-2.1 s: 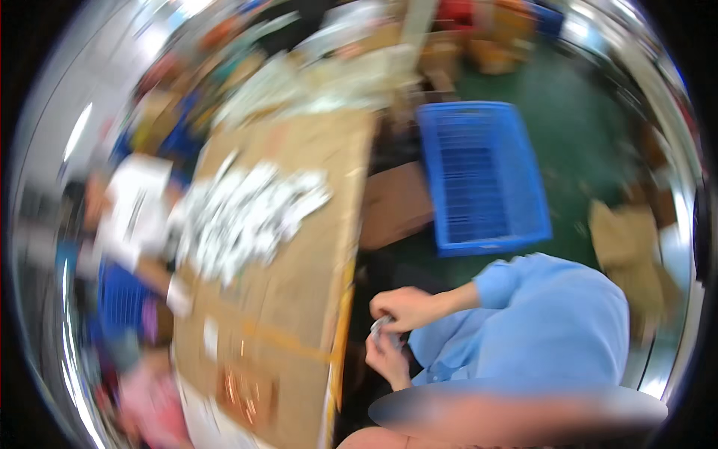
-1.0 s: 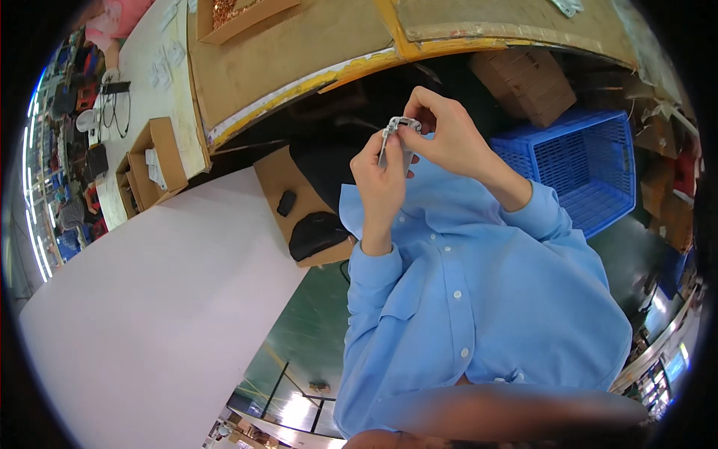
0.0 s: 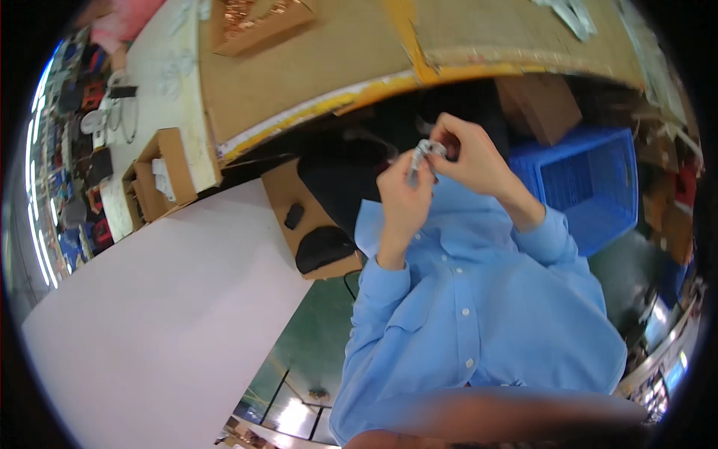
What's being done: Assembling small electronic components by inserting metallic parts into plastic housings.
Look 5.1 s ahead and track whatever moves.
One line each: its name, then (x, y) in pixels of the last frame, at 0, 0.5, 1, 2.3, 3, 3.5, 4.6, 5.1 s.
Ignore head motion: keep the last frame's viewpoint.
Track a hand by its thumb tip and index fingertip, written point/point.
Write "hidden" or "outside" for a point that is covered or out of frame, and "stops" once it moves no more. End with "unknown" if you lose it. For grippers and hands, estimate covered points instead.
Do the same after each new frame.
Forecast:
white plastic housing: (424, 155) (384, 137) (350, 122) (160, 88) (160, 88) (160, 88) (160, 88) hidden
white plastic housing: hidden hidden hidden (299, 16) (306, 144) (351, 136) (361, 125) (372, 135)
left hand: (427, 160)/(432, 155) (390, 137)/(388, 136) (331, 120)/(329, 120) (232, 70)/(249, 66) (298, 138)/(308, 129) (346, 127)/(358, 122) (359, 114)/(367, 108) (372, 124)/(377, 121)
right hand: (432, 157)/(441, 148) (399, 133)/(404, 121) (386, 77)/(389, 61) (343, 7)/(303, 1) outside outside (438, 99)/(439, 92) (452, 141)/(455, 136)

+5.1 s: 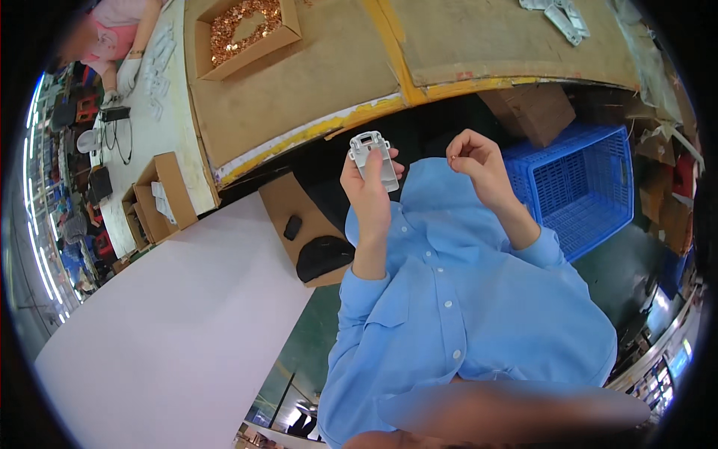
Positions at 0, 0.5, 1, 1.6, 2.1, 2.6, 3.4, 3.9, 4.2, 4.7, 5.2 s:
white plastic housing: (374, 159) (392, 169) (410, 169) (414, 171) (413, 174) (416, 182) (417, 187) (423, 190) (421, 181) (278, 142) (186, 104)
small copper contact: (452, 158) (405, 157) (413, 156) hidden hidden hidden hidden hidden hidden hidden hidden
left hand: (373, 149)/(378, 144) (391, 172)/(389, 151) (410, 182)/(410, 156) (413, 171)/(421, 162) (412, 173)/(420, 164) (414, 182)/(422, 172) (420, 189)/(424, 176) (426, 191)/(430, 177) (426, 182)/(428, 170) (276, 154)/(276, 153) (188, 105)/(184, 113)
right hand: (453, 163)/(456, 158) (417, 164)/(410, 158) (415, 163)/(420, 152) (424, 171)/(427, 155) (422, 169)/(423, 155) (423, 178)/(430, 168) (428, 185)/(434, 173) (435, 187)/(440, 175) (432, 179)/(438, 166) (425, 67)/(434, 39) outside

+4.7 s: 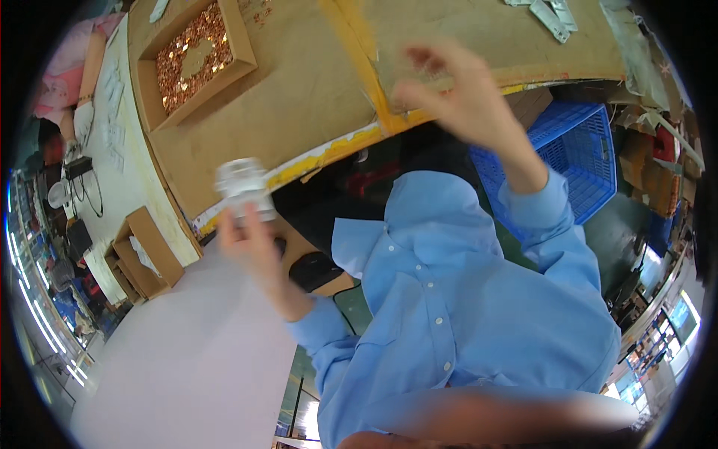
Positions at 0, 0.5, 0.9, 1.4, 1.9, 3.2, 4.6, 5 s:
white plastic housing: (246, 189) (143, 143) (127, 145) (127, 145) (127, 145) (127, 145) hidden hidden
white plastic housing: hidden hidden hidden hidden (331, 190) (335, 181) (369, 191) (390, 196)
left hand: (247, 202)/(246, 199) (145, 145)/(143, 152) (168, 178)/(156, 179) (289, 209)/(277, 201) (342, 188)/(328, 169) (337, 186)/(339, 173) (382, 199)/(374, 182) (392, 206)/(386, 175)
right hand: (401, 90)/(409, 52) outside outside outside (327, 188)/(313, 176) (233, 22)/(230, 17) (423, 185)/(426, 180) (419, 199)/(415, 190)

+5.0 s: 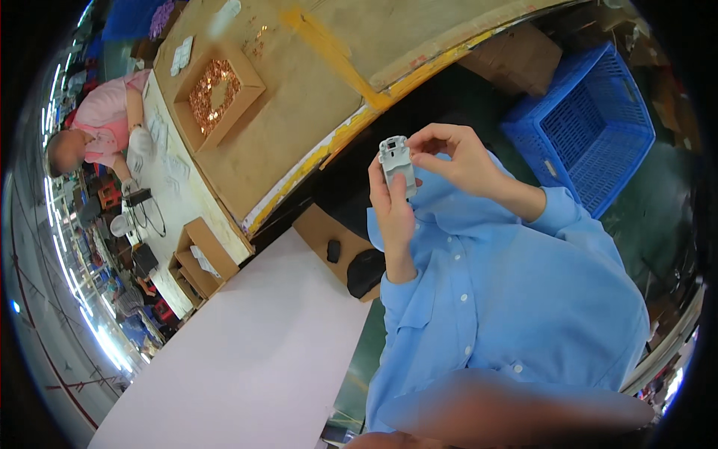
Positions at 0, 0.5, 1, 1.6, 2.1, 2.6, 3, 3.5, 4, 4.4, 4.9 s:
white plastic housing: (396, 165) (402, 165) (405, 178) (404, 180) (405, 179) (403, 180) (406, 180) (405, 176) (318, 184) (207, 195) (178, 178)
white plastic housing: hidden hidden hidden hidden hidden hidden hidden hidden hidden outside (308, 46)
left hand: (399, 174)/(389, 148) (408, 180)/(396, 152) (402, 183)/(398, 163) (397, 177)/(402, 166) (400, 178)/(408, 170) (401, 181)/(403, 167) (405, 180)/(407, 166) (406, 174)/(407, 164) (310, 188)/(287, 183) (206, 199)/(204, 206) (214, 169)/(207, 167)
right hand: (417, 159)/(411, 151) (410, 164)/(407, 159) (407, 173)/(415, 159) (409, 175)/(412, 166) (409, 174)/(418, 166) (409, 178)/(413, 167) (411, 176)/(415, 166) (411, 173)/(414, 163) (354, 127)/(357, 117) outside (342, 29)/(330, 27)

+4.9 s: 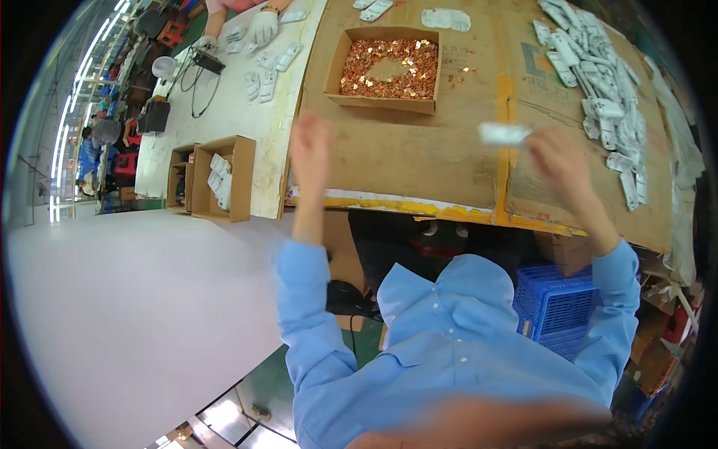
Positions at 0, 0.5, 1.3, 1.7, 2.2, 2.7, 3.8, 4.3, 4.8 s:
white plastic housing: (505, 135) (392, 243) (394, 234) (394, 239) (465, 246) (479, 257) (465, 260) (463, 261) (457, 258)
small copper contact: hidden hidden hidden (409, 80) (477, 237) (487, 245) hidden hidden hidden
left hand: (323, 123)/(313, 112) (391, 244)/(386, 220) (393, 234)/(394, 218) (394, 238)/(392, 223) (474, 253)/(473, 232) (481, 260)/(484, 244) (466, 259)/(473, 251) (465, 262)/(472, 253) (460, 261)/(463, 249)
right hand: (536, 153)/(532, 144) (417, 103)/(419, 98) (415, 56)/(418, 48) (411, 92)/(414, 89) (484, 248)/(484, 245) (489, 253)/(497, 245) (475, 259)/(485, 252) (472, 262)/(482, 252) (470, 256)/(479, 249)

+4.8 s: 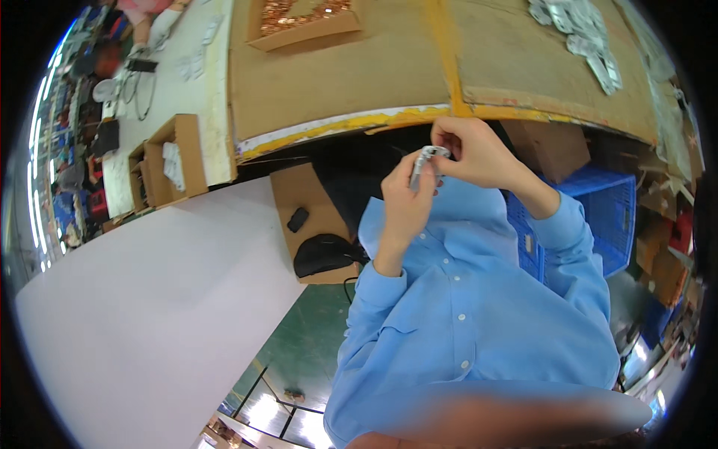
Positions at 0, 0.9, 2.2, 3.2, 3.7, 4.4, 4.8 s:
white plastic housing: (426, 164) (164, 100) (206, 56) (206, 56) (206, 56) hidden hidden
white plastic housing: (602, 75) (602, 75) (400, 163) (385, 174) (427, 149) (454, 151) (461, 152)
left hand: (431, 166)/(432, 155) (164, 113)/(169, 113) (369, 187)/(357, 154) (361, 182)/(355, 155) (434, 153)/(434, 126) (480, 164)/(478, 133) (479, 168)/(478, 141)
right hand: (440, 158)/(448, 147) (587, 88)/(595, 84) (343, 17)/(335, 11) (321, 0)/outside (477, 120)/(469, 116) (492, 148)/(494, 140) (482, 151)/(492, 132)

